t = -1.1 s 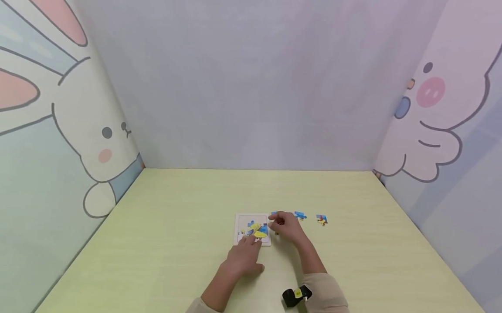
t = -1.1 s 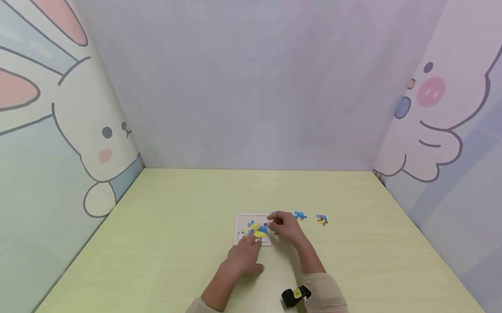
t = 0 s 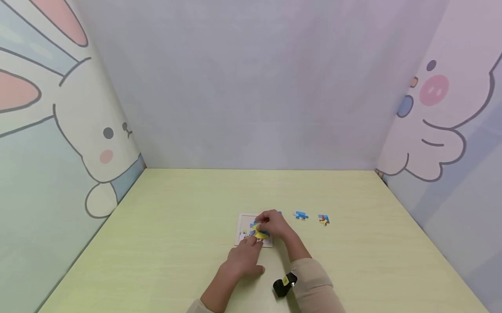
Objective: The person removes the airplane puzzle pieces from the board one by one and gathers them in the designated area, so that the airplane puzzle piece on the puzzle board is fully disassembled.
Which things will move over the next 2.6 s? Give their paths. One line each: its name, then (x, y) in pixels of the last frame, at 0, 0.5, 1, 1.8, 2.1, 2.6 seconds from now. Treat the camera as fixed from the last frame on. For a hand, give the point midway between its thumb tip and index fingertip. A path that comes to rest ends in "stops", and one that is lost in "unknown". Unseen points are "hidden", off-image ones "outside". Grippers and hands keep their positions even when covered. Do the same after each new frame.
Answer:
yellow and light blue puzzle piece: (255, 228) (255, 228) (255, 228) (257, 223) (258, 224) (269, 223)
right hand: (257, 228) (256, 229) (256, 229) (257, 223) (257, 223) (269, 220)

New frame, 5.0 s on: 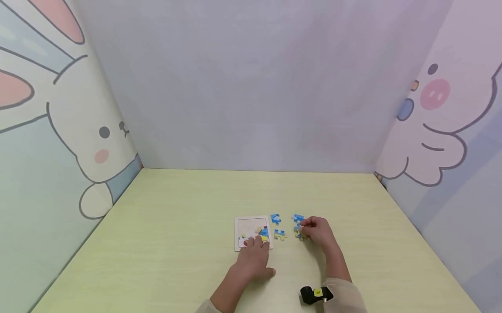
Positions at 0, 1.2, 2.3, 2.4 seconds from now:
right hand: (303, 230) (280, 227) (268, 233) (268, 234)

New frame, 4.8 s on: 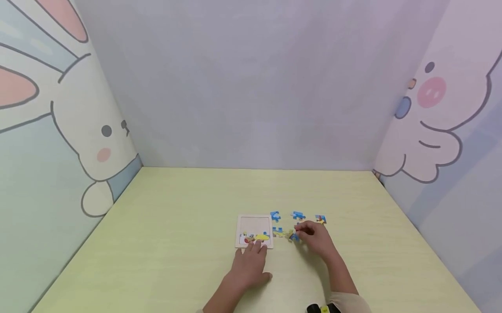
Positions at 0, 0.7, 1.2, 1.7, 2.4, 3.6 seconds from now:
blue puzzle piece with yellow tab and red spot: (294, 234) (317, 230) (324, 232) stops
right hand: (298, 235) (324, 231) (332, 233) (332, 232) (328, 223) (271, 221)

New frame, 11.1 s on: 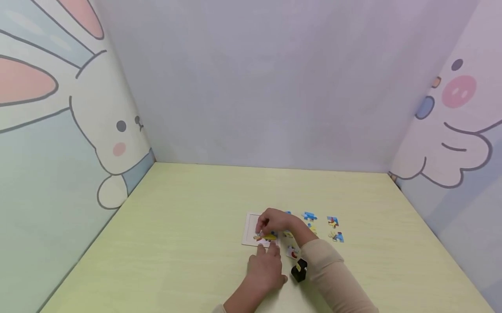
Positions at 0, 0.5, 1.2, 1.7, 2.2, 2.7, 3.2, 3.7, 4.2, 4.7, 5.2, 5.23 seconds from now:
white, red and yellow puzzle piece: (261, 237) (261, 236) (262, 232) (275, 231) (296, 237) (309, 246) (318, 251) stops
left hand: (283, 268) (284, 268) (283, 266) (284, 270) (284, 272) (276, 266) (258, 243) (256, 236) stops
right hand: (259, 237) (259, 238) (263, 232) (278, 232) (297, 239) (314, 246) (324, 250) (321, 252) (322, 252) (320, 246) (291, 236) (289, 236)

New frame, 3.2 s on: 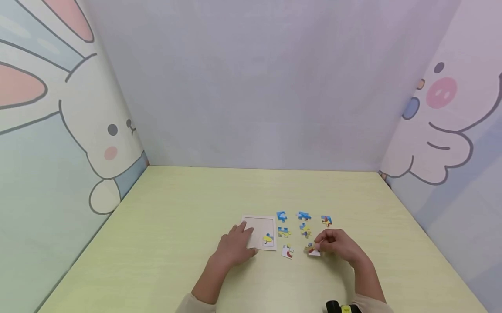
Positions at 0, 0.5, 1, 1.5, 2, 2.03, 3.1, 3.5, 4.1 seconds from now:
right hand: (318, 248) (315, 251) (317, 250) (314, 245) (286, 236) (284, 236) (267, 244) (267, 242) (272, 240)

